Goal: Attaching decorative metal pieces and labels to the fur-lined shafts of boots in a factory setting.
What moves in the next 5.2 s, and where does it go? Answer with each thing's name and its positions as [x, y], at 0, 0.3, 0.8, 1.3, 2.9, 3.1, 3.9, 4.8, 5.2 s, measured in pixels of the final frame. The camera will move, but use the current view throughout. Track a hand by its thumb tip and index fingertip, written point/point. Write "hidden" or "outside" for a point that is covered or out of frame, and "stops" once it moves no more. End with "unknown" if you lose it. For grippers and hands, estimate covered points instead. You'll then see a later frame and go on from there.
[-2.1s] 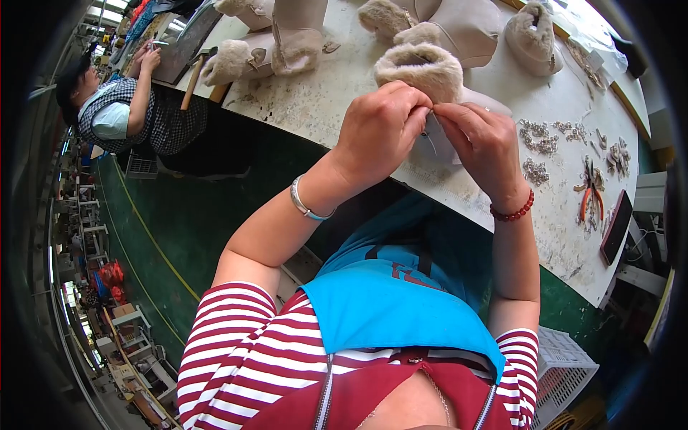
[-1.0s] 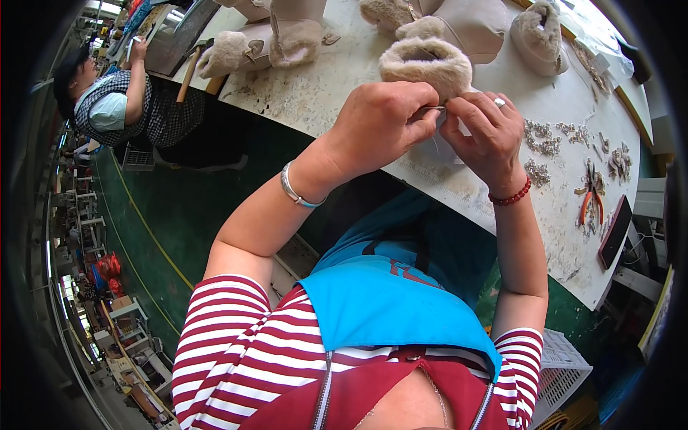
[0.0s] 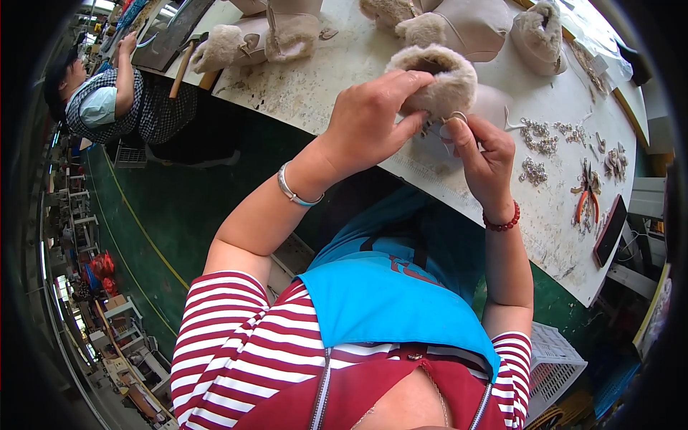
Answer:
beige fur-cuffed boot upper: [449, 97] [442, 89] [357, 69] outside outside outside hidden hidden hidden
beige fur-cuffed boot upper: hidden hidden outside outside [435, 110] [426, 102] [418, 100] stops
small beige label tag: [455, 123] [442, 134] hidden hidden hidden hidden [516, 169] [481, 172] [461, 170]
left hand: [419, 109]/[427, 78] [397, 104]/[403, 79] [312, 92]/[314, 59] outside/[139, 1] [417, 76]/[424, 92] [415, 59]/[417, 71] [506, 172]/[504, 167] [464, 171]/[475, 162] [437, 175]/[446, 161]
right hand: [448, 125]/[444, 129] [449, 135]/[440, 148] outside outside [571, 167]/[575, 156] [597, 181]/[602, 172] [513, 178]/[525, 165] [470, 173]/[481, 154] [447, 172]/[449, 160]

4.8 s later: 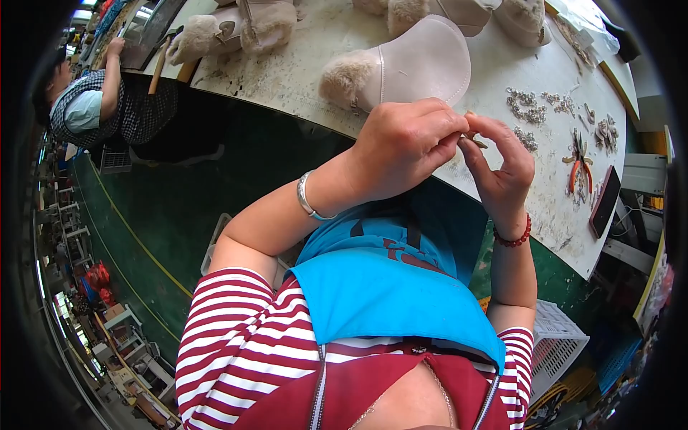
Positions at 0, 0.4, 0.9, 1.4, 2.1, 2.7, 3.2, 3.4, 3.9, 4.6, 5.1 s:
small beige label tag: [471, 139] [449, 138] [426, 128] [419, 120] [429, 123] [433, 122] [435, 119] [437, 116] [433, 111] [396, 111] [389, 102]
left hand: [452, 138]/[463, 128] [424, 144]/[433, 128] [374, 119]/[372, 102] [368, 102]/[353, 67] [380, 89]/[378, 73] [392, 102]/[384, 74] [392, 104]/[384, 73] [393, 105]/[387, 76] [391, 104]/[387, 74] [373, 117]/[371, 104] [374, 116]/[367, 110]
right hand: [459, 141]/[469, 120] [434, 142]/[436, 129] [412, 131]/[410, 121] [396, 106]/[391, 97] [408, 108]/[405, 95] [406, 105]/[407, 91] [408, 107]/[410, 95] [408, 105]/[409, 94] [403, 107]/[406, 90] [384, 117]/[379, 92] [393, 113]/[389, 97]

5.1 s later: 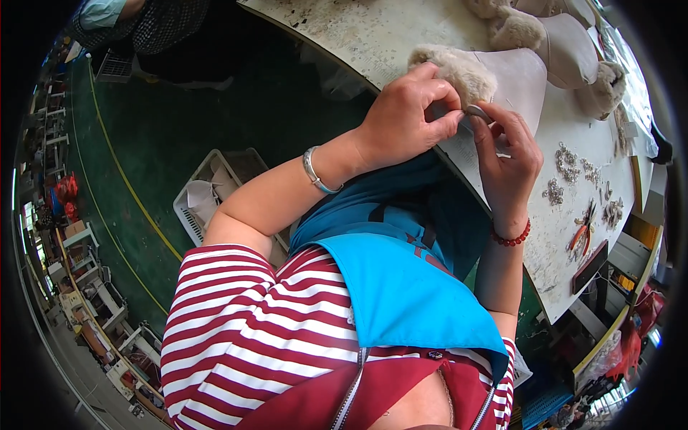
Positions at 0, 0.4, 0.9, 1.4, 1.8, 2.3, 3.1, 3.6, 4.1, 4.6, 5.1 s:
beige fur-cuffed boot upper: [489, 84] [487, 83] [491, 88] [493, 85] [492, 84] [494, 85] [495, 88] [473, 93] hidden hidden outside
small beige label tag: [476, 113] [476, 113] [475, 114] [471, 112] [470, 105] [467, 115] [476, 128] [465, 132] hidden hidden hidden
left hand: [456, 118]/[450, 108] [465, 100]/[465, 105] [461, 111]/[467, 108] [460, 113]/[466, 107] [457, 109]/[461, 105] [454, 114]/[449, 109] [465, 119]/[469, 120] [438, 91]/[454, 86] unknown
right hand: [474, 124]/[479, 108] [476, 122]/[482, 111] [475, 125]/[480, 113] [474, 121]/[478, 110] [480, 111]/[474, 95] [479, 123]/[481, 112] [471, 131]/[477, 120] [477, 143]/[483, 142] [507, 147]/[508, 146] [548, 119]/[550, 115] [546, 152]/[549, 149]

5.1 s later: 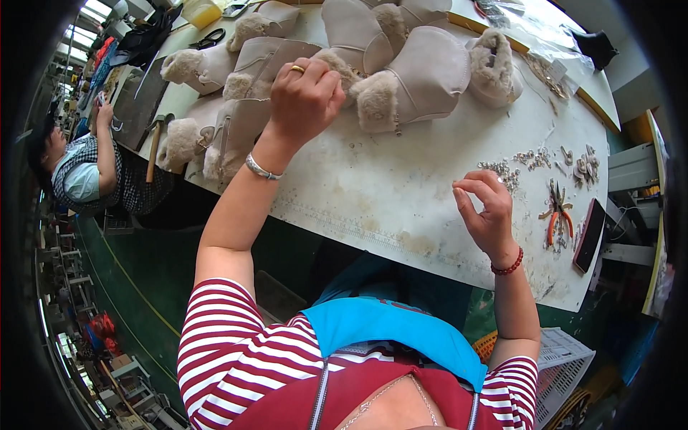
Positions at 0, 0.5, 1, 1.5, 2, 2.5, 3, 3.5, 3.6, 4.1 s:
beige fur-cuffed boot upper: [350, 45] [346, 41] [327, 41] [411, 214] [427, 208] [427, 208] [427, 208] [427, 208] [427, 208] [431, 202]
small beige label tag: hidden hidden hidden [532, 201] [454, 269] [460, 270] [445, 259] [447, 255] [444, 254] hidden
left hand: [340, 85]/[334, 81] [339, 75]/[330, 80] [261, 87]/[249, 73] [395, 215]/[398, 196] [439, 266]/[451, 256] [432, 261]/[437, 259] [429, 259]/[435, 255] [435, 261]/[436, 255] [435, 263]/[434, 257] [410, 230]/[424, 208]
right hand: [459, 191]/[460, 187] [554, 185]/[554, 182] [563, 153]/[562, 146] [540, 193]/[543, 161] [459, 255]/[453, 226] [446, 269]/[446, 238] [442, 263]/[446, 246] [442, 256]/[447, 246] [443, 255]/[447, 249] [434, 229]/[436, 224]

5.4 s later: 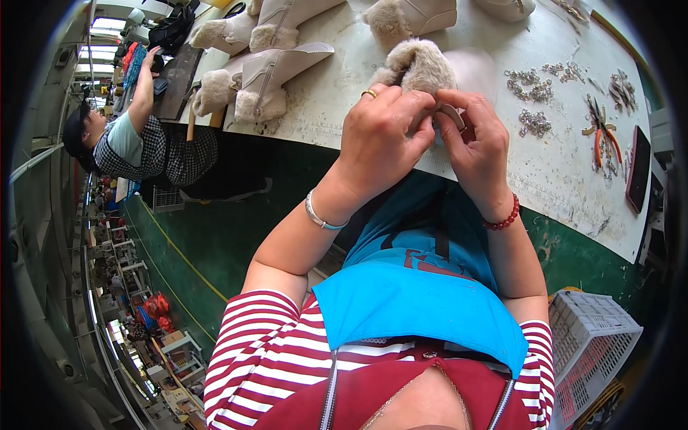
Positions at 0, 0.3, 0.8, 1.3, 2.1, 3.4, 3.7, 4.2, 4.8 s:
beige fur-cuffed boot upper: [435, 77] [437, 77] [440, 79] [446, 82] [443, 71] [440, 67] [436, 64] [438, 70] [429, 65]
left hand: [427, 121]/[428, 108] [426, 124]/[426, 113] [430, 126]/[431, 112] [444, 133]/[447, 126] [438, 114]/[451, 91] [441, 107]/[465, 64] [442, 109]/[466, 60] [435, 106]/[440, 47] [435, 102]/[443, 84]
right hand: [438, 117]/[438, 96] [438, 122]/[441, 92] [442, 126]/[447, 97] [448, 133]/[453, 111] [457, 123]/[452, 96] [459, 117]/[450, 83] [459, 114]/[447, 77] [460, 104]/[449, 89] [461, 110]/[457, 97]

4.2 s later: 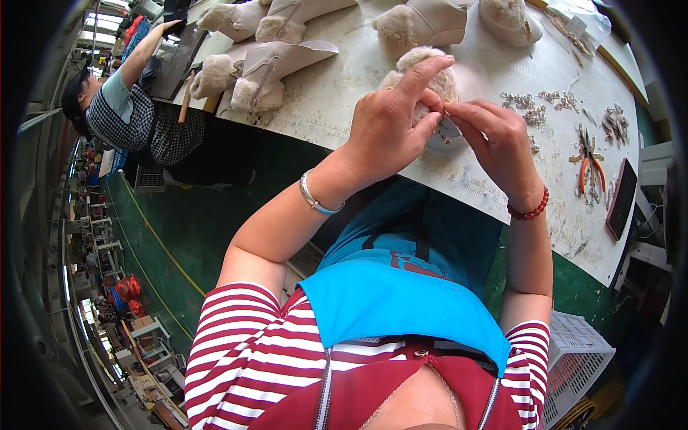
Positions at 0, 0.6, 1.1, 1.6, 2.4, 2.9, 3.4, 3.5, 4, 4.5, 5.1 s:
beige fur-cuffed boot upper: [439, 84] [431, 78] [428, 80] [426, 79] [422, 93] outside outside stops
beige fur-cuffed boot upper: hidden hidden hidden hidden outside outside outside outside outside [469, 69] [473, 56]
left hand: [431, 118]/[444, 63] [431, 114]/[442, 98] [431, 111]/[426, 108] [423, 112]/[430, 111] [387, 120]/[414, 110] outside outside outside outside [396, 116]/[405, 99] [397, 93]/[403, 62]
right hand: [455, 119]/[447, 104] [455, 125]/[453, 112] [451, 130]/[455, 127] [441, 122]/[443, 116] [445, 142]/[436, 144] [463, 122]/[458, 118] [462, 135]/[457, 127] [469, 137]/[466, 128] [615, 146]/[614, 139] [612, 138]/[612, 125] [612, 125]/[616, 116]

